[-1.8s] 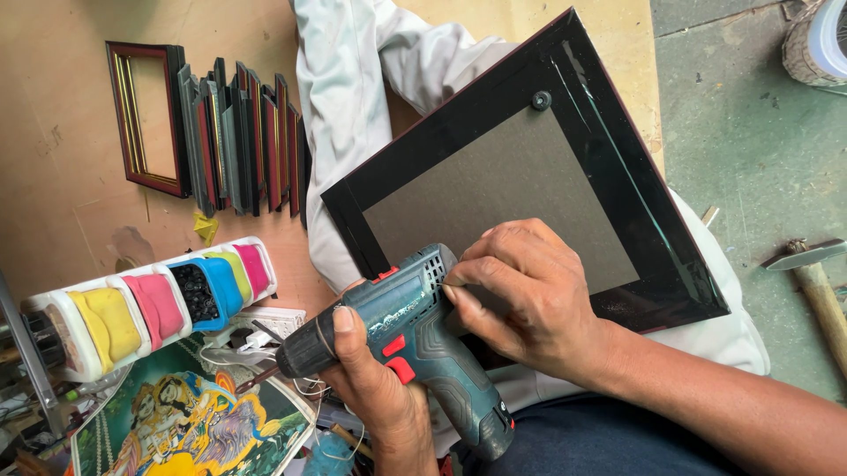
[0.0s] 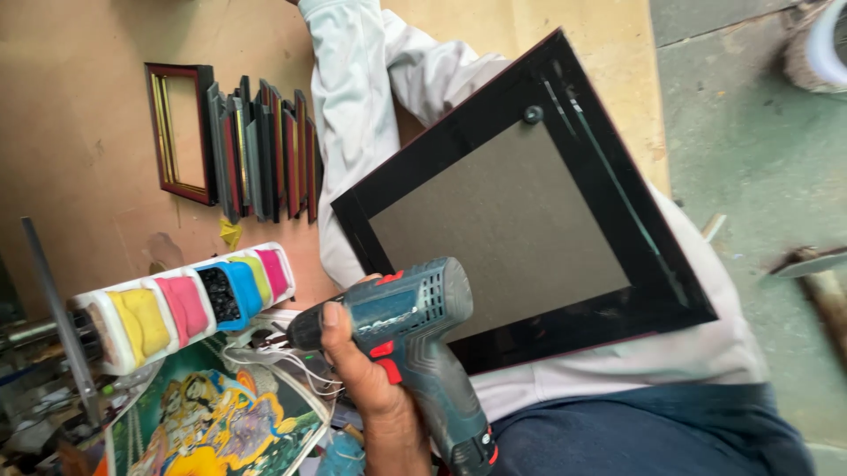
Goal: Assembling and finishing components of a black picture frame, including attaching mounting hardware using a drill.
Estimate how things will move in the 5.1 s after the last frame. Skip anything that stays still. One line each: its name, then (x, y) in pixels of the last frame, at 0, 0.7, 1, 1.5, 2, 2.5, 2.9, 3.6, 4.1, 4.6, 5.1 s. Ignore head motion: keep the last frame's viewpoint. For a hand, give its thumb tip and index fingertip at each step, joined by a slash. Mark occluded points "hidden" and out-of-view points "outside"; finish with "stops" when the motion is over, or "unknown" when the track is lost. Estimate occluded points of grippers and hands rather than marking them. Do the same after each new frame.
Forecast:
cordless drill: (404, 324) (445, 304) (451, 318) (450, 305) (452, 303) (451, 306) (422, 295) (447, 328) (427, 318) (428, 313) (417, 326)
left hand: (325, 316)/(369, 288) (376, 315)/(402, 261) (390, 319)/(427, 270) (392, 299)/(425, 262) (395, 300)/(427, 263) (399, 298)/(429, 264) (371, 278)/(389, 259) (343, 319)/(347, 242) (380, 311)/(359, 249) (364, 311)/(363, 247) (367, 305)/(380, 226)
right hand: (775, 331)/(765, 319) (465, 402)/(421, 362) (440, 384)/(434, 379) (435, 367)/(422, 365) (438, 362)/(430, 362) (442, 369)/(419, 367) (439, 323)/(418, 340) (459, 308)/(421, 341) (455, 297)/(397, 400) (458, 289)/(403, 374) (461, 283)/(431, 420)

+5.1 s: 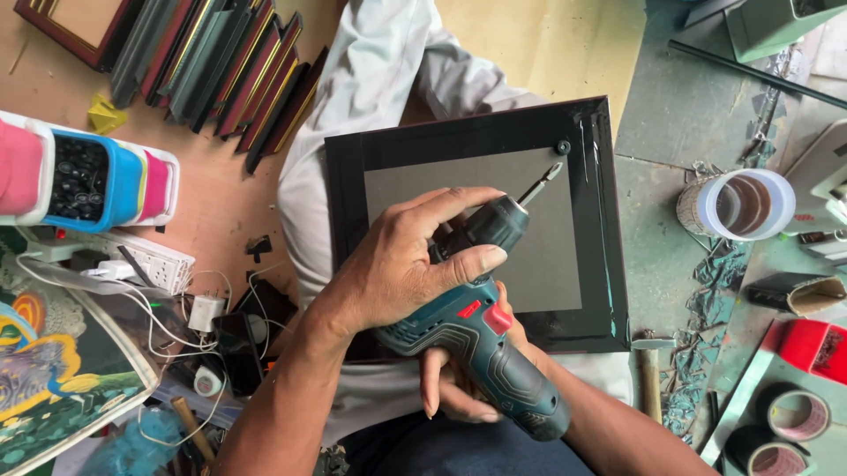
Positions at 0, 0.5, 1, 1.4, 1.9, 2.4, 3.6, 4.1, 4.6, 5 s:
black picture frame: (476, 231) (476, 231) (476, 231) (476, 231) (476, 231) (470, 251) (485, 278) (572, 394) (491, 293) (471, 264)
cordless drill: (457, 307) (443, 308) (446, 313) (444, 315) (452, 322) (819, 304) (742, 385) stops
left hand: (497, 260)/(501, 198) (483, 238)/(461, 192) (468, 242)/(448, 209) (473, 250)/(452, 217) (478, 265)/(474, 220) (511, 154)/(501, 93) (540, 236)/(551, 195) unknown
right hand: (513, 279)/(430, 408) (491, 277)/(423, 396) (482, 278)/(428, 386) (476, 288)/(428, 390) (503, 299)/(420, 398) (740, 362)/(764, 299) (697, 342)/(699, 328) (670, 373)/(674, 331) (722, 227)/(747, 204) (631, 180)/(658, 159)

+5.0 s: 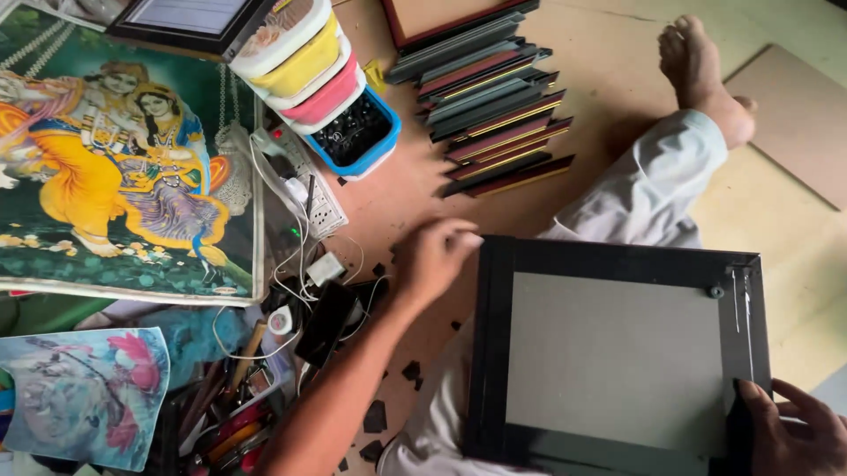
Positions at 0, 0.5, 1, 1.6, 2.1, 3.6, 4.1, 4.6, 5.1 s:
black picture frame: (615, 360) (622, 358) (628, 356) (628, 356) (628, 356) (587, 319) (579, 307) (567, 303) (558, 303)
small screw: hidden hidden hidden hidden hidden hidden (722, 398) (684, 387) (673, 379)
left hand: (478, 242)/(473, 226) (333, 157)/(341, 144) (359, 146)/(347, 150) (424, 237)/(422, 234) (413, 301)/(418, 295) (666, 388)/(678, 375) (668, 386)/(681, 370) (670, 385)/(681, 365) (666, 388)/(674, 372)

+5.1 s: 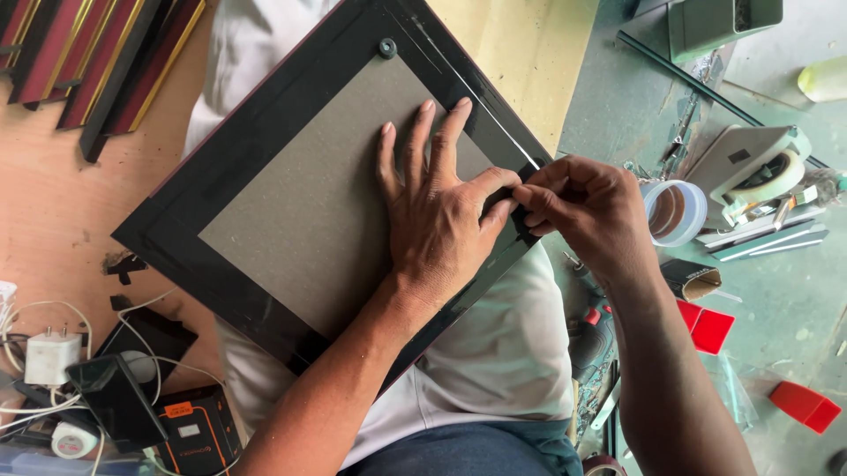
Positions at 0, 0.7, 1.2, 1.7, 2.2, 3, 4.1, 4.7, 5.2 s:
black picture frame: (341, 196) (348, 190) (364, 197) (364, 199) (364, 207) (348, 216) stops
cordless drill: (590, 331) (590, 331) (590, 331) (590, 331) (590, 331) (590, 331) (590, 331) (620, 302) (773, 373)
wooden-handled hammer: (572, 408) (572, 408) (572, 408) (572, 408) (572, 408) (640, 342) (639, 356) (589, 422) (589, 422)
small black rubber foot: (510, 193) (511, 194) (513, 198) (522, 199) (519, 205) (518, 205) (518, 205) (522, 236) (517, 222)
small screw: (515, 189) (515, 193) (520, 211) stops
left hand: (508, 208)/(507, 188) (509, 210)/(507, 187) (505, 210)/(507, 188) (516, 215)/(516, 197) (506, 213)/(505, 196) (509, 237)/(493, 145) (509, 232)/(522, 159) (515, 244)/(524, 230) (518, 236)/(525, 223)
right hand: (525, 190)/(529, 194) (522, 190)/(523, 193) (560, 221)/(555, 226) (599, 378)/(606, 395) (581, 350)/(623, 340) (618, 380)/(630, 343) (618, 369)/(627, 373) (604, 329)/(635, 319) (704, 361)/(725, 348)

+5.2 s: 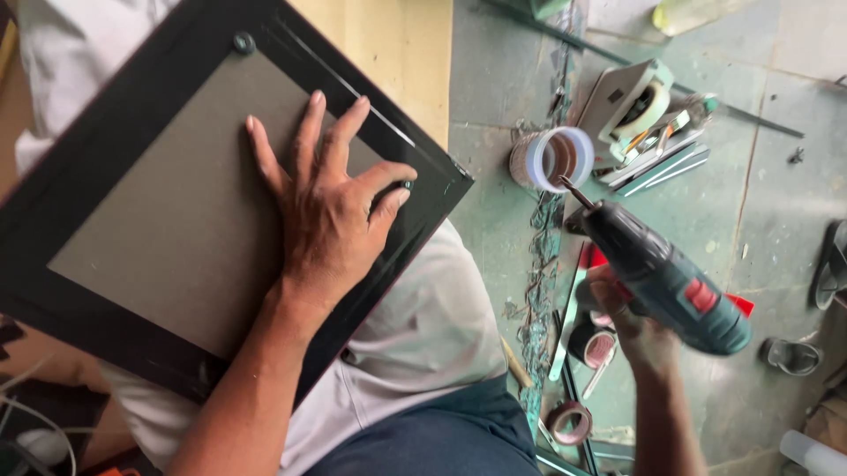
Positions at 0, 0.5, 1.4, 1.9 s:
cordless drill: (662, 280) (556, 235) (516, 218) (510, 226)
left hand: (409, 199)/(411, 184) (397, 197)/(392, 182) (400, 192)/(401, 188) (399, 192)/(403, 196)
right hand: (607, 284)/(623, 268) (601, 238)/(601, 196) (587, 253)/(573, 195) (595, 262)/(570, 199)

